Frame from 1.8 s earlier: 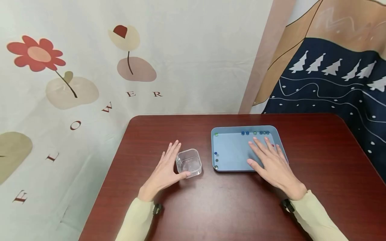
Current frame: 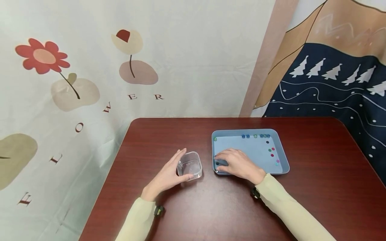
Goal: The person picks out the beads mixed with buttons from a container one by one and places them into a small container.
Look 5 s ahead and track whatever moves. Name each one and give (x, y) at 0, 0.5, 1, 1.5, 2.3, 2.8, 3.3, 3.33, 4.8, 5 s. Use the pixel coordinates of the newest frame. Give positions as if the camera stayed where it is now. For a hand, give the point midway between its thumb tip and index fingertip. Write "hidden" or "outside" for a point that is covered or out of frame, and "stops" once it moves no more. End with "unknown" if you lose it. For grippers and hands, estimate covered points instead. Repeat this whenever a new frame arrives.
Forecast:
brownish clear glass bead: (217, 171) (216, 170) (216, 169) (216, 162) (203, 160) (198, 159) (196, 160) (196, 160) (199, 168) (199, 168)
right hand: (211, 165) (212, 169) (211, 171) (211, 163) (198, 161) (192, 160) (190, 161) (190, 161) (217, 145) (217, 143)

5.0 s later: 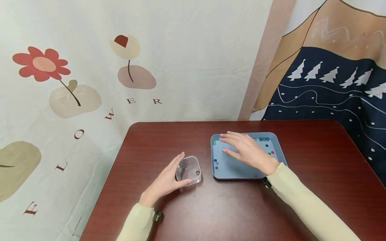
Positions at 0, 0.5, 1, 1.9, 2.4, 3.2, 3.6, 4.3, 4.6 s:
green glass bead: (214, 143) (214, 143) (214, 143) (214, 143) (216, 145) (216, 142) (215, 139) (212, 152) (205, 160)
right hand: (216, 146) (213, 145) (211, 146) (210, 147) (210, 148) (211, 144) (209, 142) (206, 155) (200, 162)

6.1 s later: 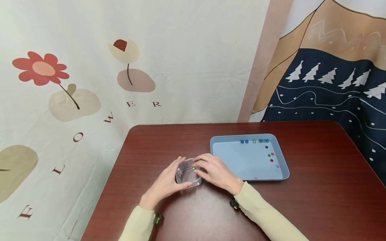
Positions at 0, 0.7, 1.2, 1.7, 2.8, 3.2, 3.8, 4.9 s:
right hand: (188, 170) (196, 165) (215, 156) (232, 145) (239, 137) (239, 139) (237, 144) (236, 146)

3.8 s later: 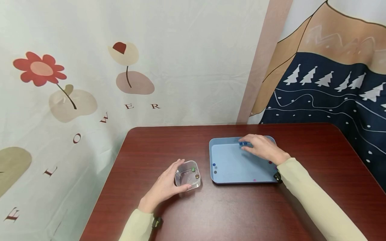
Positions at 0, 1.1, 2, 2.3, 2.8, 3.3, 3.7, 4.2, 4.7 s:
blue glass bead: (241, 144) (241, 144) (242, 149) (242, 150) (241, 148) (240, 143) (237, 145) (225, 155) (213, 164)
right hand: (236, 146) (235, 148) (237, 151) (238, 152) (237, 150) (237, 144) (232, 147) (221, 157) (207, 166)

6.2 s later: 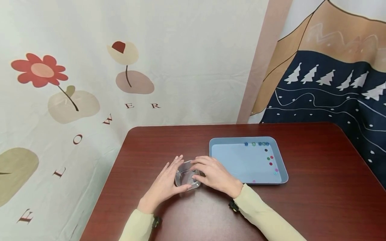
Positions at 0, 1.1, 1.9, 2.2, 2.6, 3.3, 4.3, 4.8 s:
blue glass bead: (246, 144) (246, 144) (246, 144) (246, 144) (246, 144) hidden (246, 153) (247, 156)
right hand: (186, 175) (239, 153) (243, 153) (242, 155) (243, 153) (242, 152) (242, 156) (242, 157)

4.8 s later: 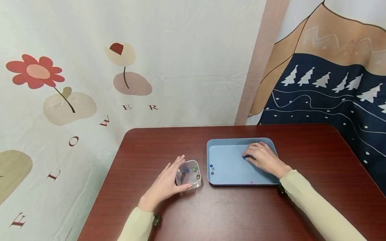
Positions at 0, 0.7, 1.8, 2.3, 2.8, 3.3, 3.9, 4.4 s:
blue glass bead: (245, 157) (247, 154) (216, 164) (200, 170) (197, 172) (190, 176) (182, 180) (182, 180)
right hand: (240, 158) (243, 156) (210, 167) (194, 172) (190, 174) (191, 173) (205, 168) (228, 163)

